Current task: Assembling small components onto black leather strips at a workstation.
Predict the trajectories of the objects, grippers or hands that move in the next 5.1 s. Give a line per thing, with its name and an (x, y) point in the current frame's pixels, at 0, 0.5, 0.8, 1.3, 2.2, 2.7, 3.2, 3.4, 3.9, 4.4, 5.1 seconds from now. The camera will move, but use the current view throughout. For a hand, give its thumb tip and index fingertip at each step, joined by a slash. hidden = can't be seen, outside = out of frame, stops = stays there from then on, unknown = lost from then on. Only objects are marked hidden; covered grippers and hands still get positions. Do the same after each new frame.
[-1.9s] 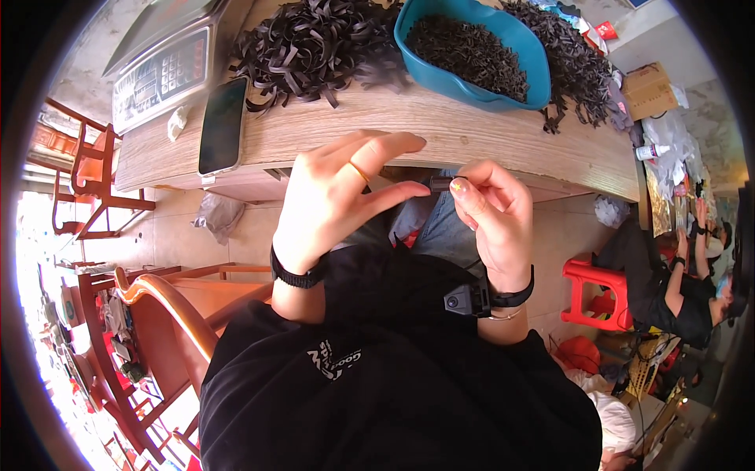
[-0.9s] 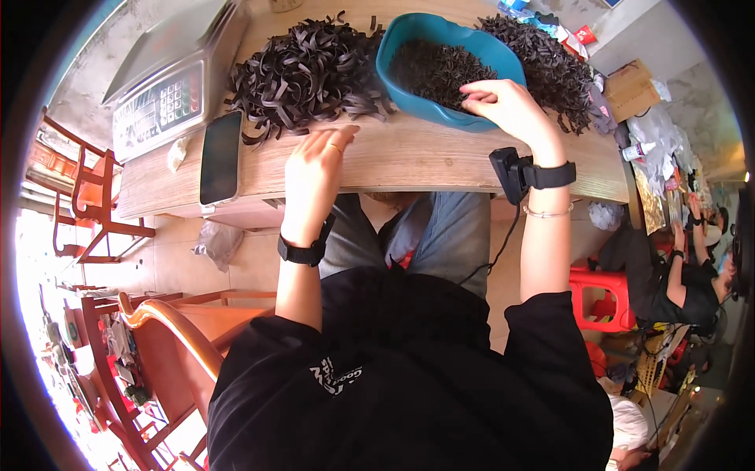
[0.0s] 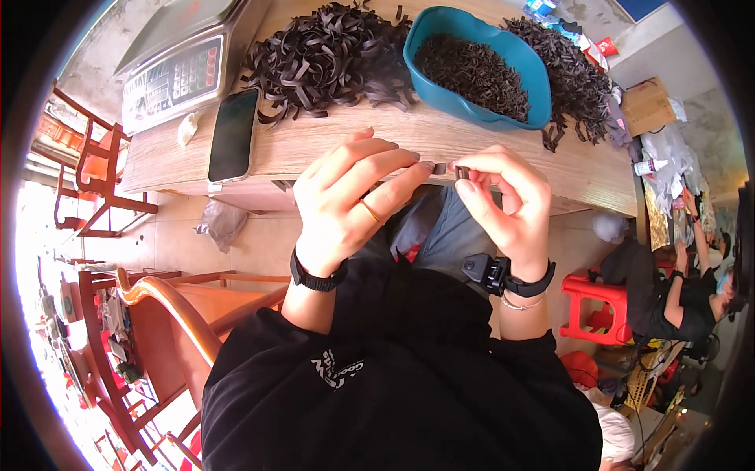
black leather strip: (438, 168) (441, 183) (445, 181) (445, 172) (440, 194) (445, 196) (438, 195) (437, 195) (443, 210) (451, 204) (434, 191)
small black buckle: (461, 173) (455, 184) (448, 182) (445, 180) (450, 198) (447, 202) (443, 199) (442, 199) (447, 211) (437, 200) (433, 191)
left hand: (407, 187)/(423, 164) (406, 194)/(426, 177) (423, 197)/(432, 174) (423, 193)/(432, 173) (421, 210)/(431, 197) (421, 215)/(430, 198) (409, 230)/(424, 198) (411, 229)/(424, 200) (430, 217)/(427, 206) (420, 214)/(422, 196) (412, 202)/(413, 186)
right hand: (456, 185)/(459, 169) (450, 196)/(454, 178) (442, 193)/(448, 177) (442, 192)/(450, 175) (444, 207)/(449, 185) (445, 210)/(444, 182) (447, 204)/(448, 188) (446, 205)/(447, 187) (446, 209)/(450, 198) (460, 209)/(464, 202) (441, 197)/(426, 182)

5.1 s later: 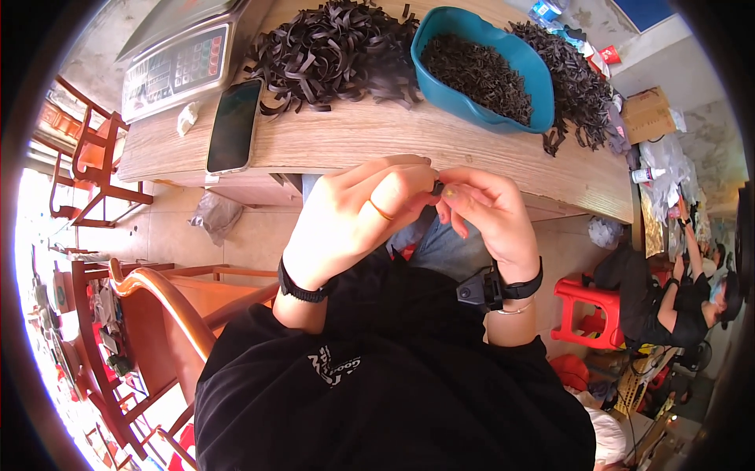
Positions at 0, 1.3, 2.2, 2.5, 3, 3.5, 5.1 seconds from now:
black leather strip: (438, 188) (563, 114) hidden hidden hidden hidden hidden
small black buckle: (436, 188) (557, 113) hidden hidden hidden hidden hidden
black leather strip: hidden hidden (382, 113) (426, 161) (432, 175) (440, 162) (426, 181)
small black buckle: hidden hidden hidden (470, 179) (456, 187) (452, 178) (430, 186)
left hand: (414, 198)/(417, 182) (315, 117)/(319, 103) (373, 131)/(377, 119) (407, 201)/(436, 167) (415, 209)/(433, 178) (421, 194)/(440, 177) (421, 185)/(412, 172)
right hand: (444, 194)/(429, 179) (569, 120)/(574, 113) (489, 101)/(483, 96) (477, 180)/(477, 169) (460, 193)/(465, 182) (445, 205)/(455, 175) (424, 203)/(448, 174)

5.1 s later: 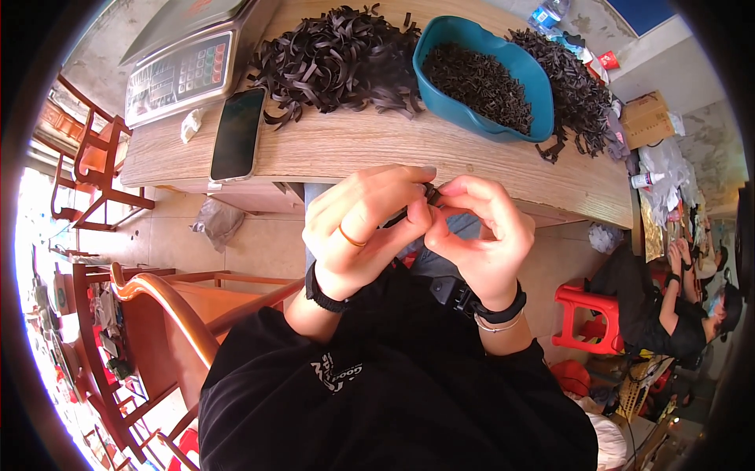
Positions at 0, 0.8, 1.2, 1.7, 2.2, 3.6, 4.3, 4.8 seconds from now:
black leather strip: (429, 192) (444, 193) (434, 190) (438, 218) (449, 202) (475, 163) hidden hidden
small black buckle: (433, 197) (447, 198) (441, 204) (442, 218) (436, 201) (470, 163) hidden hidden
left hand: (424, 195)/(416, 183) (412, 224)/(432, 195) (410, 226)/(420, 207) (431, 227)/(432, 203) (422, 212)/(427, 186) (369, 148)/(363, 130) (361, 123)/(364, 109) (368, 108)/(370, 98)
right hand: (427, 212)/(451, 184) (444, 211)/(459, 185) (449, 211)/(450, 191) (443, 222)/(441, 212) (457, 217)/(460, 207) (483, 171)/(484, 171) (481, 120)/(476, 108) (494, 90)/(489, 88)

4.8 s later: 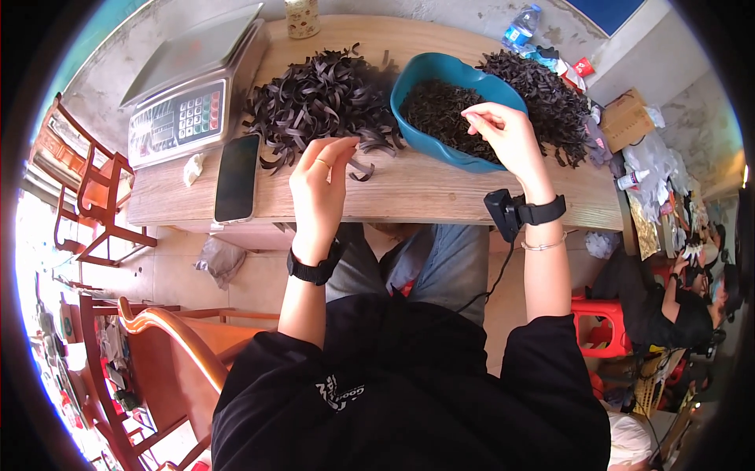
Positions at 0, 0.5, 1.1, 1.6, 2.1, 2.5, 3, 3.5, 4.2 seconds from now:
black leather strip: (354, 146) (418, 196) (434, 234) (456, 267) (452, 264) (442, 248) (453, 256) (448, 254) (435, 238)
small black buckle: hidden (458, 201) (474, 240) (466, 265) (459, 265) (466, 258) (463, 257) (442, 252) (436, 241)
left hand: (352, 151)/(352, 141) (408, 205)/(410, 189) (431, 256)/(434, 249) (435, 293)/(441, 278) (432, 293)/(432, 278) (434, 289)/(436, 274) (429, 281)/(440, 262) (420, 276)/(429, 250) (426, 245)/(419, 233)
right hand: (467, 119)/(463, 117) (464, 199)/(443, 190) (468, 257)/(471, 227) (435, 292)/(469, 258) (429, 291)/(462, 257) (439, 282)/(472, 254) (435, 279)/(464, 250) (431, 271)/(453, 238) (429, 255)/(446, 230)

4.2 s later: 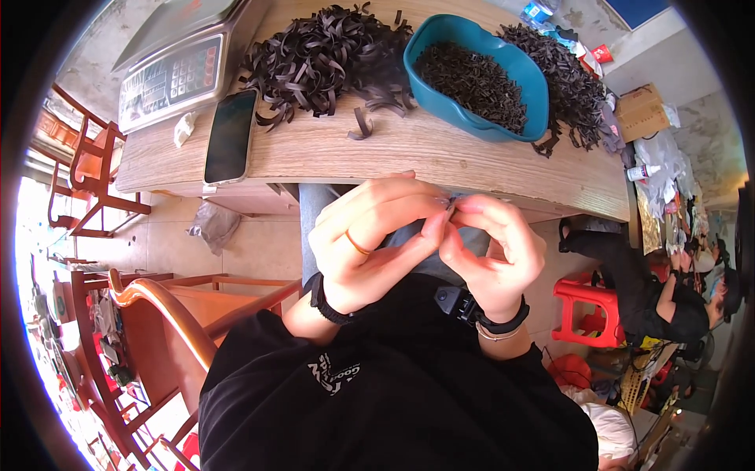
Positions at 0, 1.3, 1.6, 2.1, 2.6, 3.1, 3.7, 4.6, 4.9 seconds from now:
black leather strip: (451, 206) (456, 227) (458, 219) (448, 226) (461, 208) (456, 199) (538, 140) hidden hidden
small black buckle: (452, 210) (459, 227) (456, 227) (450, 226) (443, 209) (495, 173) (534, 145) hidden hidden
black leather strip: (361, 119) (361, 119) (361, 119) (361, 119) (361, 119) (361, 119) (361, 119) (374, 124) (380, 138)
left hand: (441, 213)/(435, 199) (430, 256)/(438, 234) (433, 239)/(448, 214) (449, 243)/(451, 209) (432, 221)/(437, 195) (437, 221)/(445, 190) (356, 143)/(353, 129) (367, 135)/(373, 129) (370, 142)/(374, 132)
right hand: (441, 225)/(464, 198) (461, 231)/(461, 211) (461, 224)/(461, 213) (460, 220)/(452, 211) (478, 209)/(477, 206) (451, 209)/(436, 203) (544, 141)/(542, 138) (473, 113)/(474, 107) (481, 99)/(484, 99)

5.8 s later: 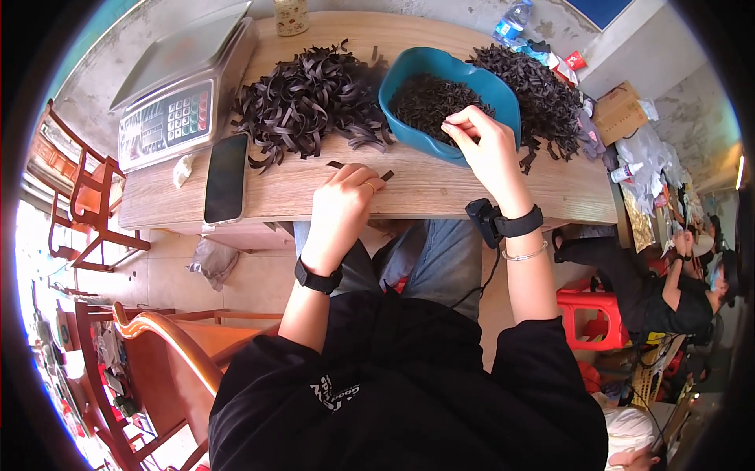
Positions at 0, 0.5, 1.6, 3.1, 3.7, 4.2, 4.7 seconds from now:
black leather strip: (382, 178) (377, 179) (377, 179) (377, 179) (389, 181) (413, 208) (434, 209)
small black buckle: hidden hidden hidden hidden hidden (434, 117) (461, 188)
left hand: (366, 190)/(380, 186) (361, 168)/(374, 162) (353, 196)/(399, 234) (350, 214)/(393, 205) (392, 194)/(389, 177) (407, 217)/(408, 203) (413, 223)/(424, 210)
right hand: (449, 129)/(453, 122) (423, 200)/(436, 200) (366, 309)/(371, 272) (341, 294)/(340, 287) (457, 129)/(452, 120) (437, 123)/(437, 121) (462, 196)/(459, 181)

